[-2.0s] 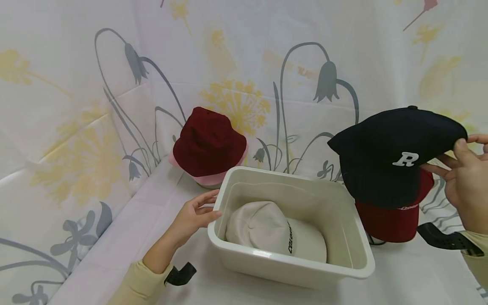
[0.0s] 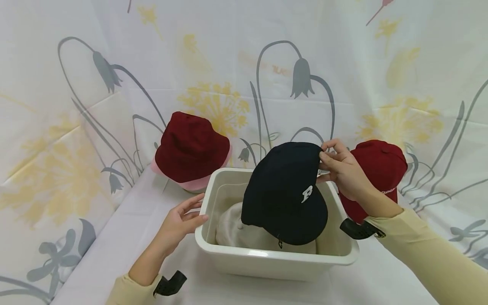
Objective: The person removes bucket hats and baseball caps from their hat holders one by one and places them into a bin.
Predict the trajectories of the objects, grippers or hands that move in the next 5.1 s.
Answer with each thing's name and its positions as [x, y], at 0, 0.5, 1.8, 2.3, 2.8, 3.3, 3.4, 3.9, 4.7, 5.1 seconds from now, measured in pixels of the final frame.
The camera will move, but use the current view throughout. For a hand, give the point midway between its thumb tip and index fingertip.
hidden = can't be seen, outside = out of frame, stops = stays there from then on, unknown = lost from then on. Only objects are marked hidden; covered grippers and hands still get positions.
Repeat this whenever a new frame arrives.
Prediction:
black baseball cap with white R: [285, 191] [276, 207] [257, 220] [257, 220] [254, 225] [250, 229] [250, 230] [251, 234] [257, 225] [257, 225]
right hand: [321, 153] [297, 164] [273, 187] [269, 199] [254, 215] [242, 222] [241, 224] [247, 232] [250, 219] [260, 214]

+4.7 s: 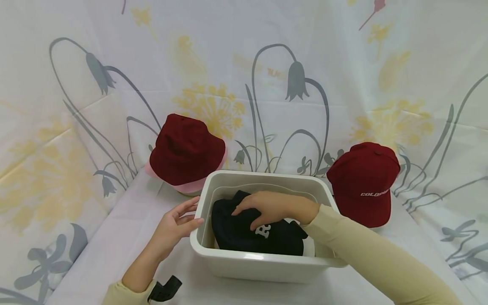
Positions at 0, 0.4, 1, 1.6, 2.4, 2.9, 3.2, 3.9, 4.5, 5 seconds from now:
right hand: [245, 221] [255, 217] [279, 209] [309, 213] [344, 209] [357, 205] [363, 202] [377, 189] [385, 179] [382, 184]

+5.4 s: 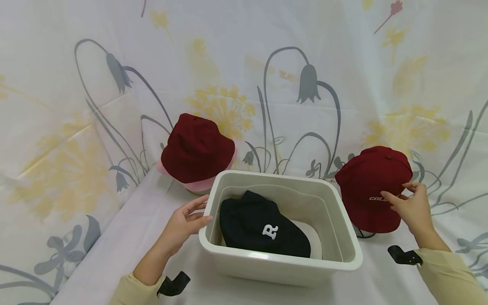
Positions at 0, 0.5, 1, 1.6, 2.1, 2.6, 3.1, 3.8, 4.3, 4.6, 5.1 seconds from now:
red baseball cap with white lettering: [373, 186] [373, 185] [371, 186] [371, 184] [379, 184] [390, 180] [399, 175] [388, 172] [371, 168] [359, 166] [326, 174]
right hand: [393, 188] [394, 186] [395, 174] [407, 175] [421, 172] [437, 166] [456, 159] [451, 150] unknown

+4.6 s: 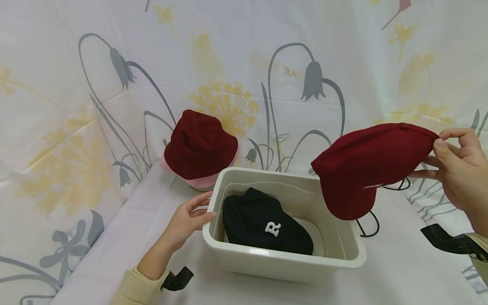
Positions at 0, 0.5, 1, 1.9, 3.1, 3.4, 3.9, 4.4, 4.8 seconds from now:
red baseball cap with white lettering: [366, 164] [333, 172] [305, 194] [283, 213] [268, 219] [265, 219] [260, 224] [261, 228] [263, 231]
right hand: [432, 138] [391, 142] [345, 155] [301, 172] [276, 189] [269, 203] [254, 210] [251, 219] [254, 224]

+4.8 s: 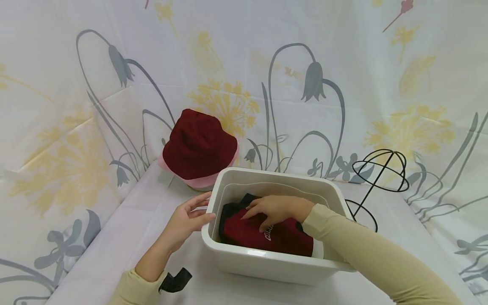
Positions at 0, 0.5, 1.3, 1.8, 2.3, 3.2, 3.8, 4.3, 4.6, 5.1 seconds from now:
right hand: [254, 225] [256, 217] [269, 204] [291, 205] [318, 214] [352, 219] [353, 214] [345, 214] stops

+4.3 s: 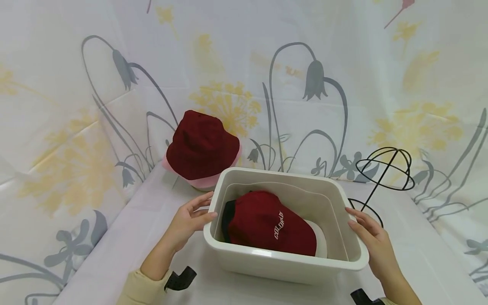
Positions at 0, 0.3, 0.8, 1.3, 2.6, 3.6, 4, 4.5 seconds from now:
maroon bucket hat: [202, 146] [202, 146] [202, 146] [202, 146] [204, 147] [205, 145] [204, 141] [208, 122]
left hand: [217, 203] [215, 202] [202, 188] [192, 173] [186, 142] [183, 136] [183, 127] [186, 109]

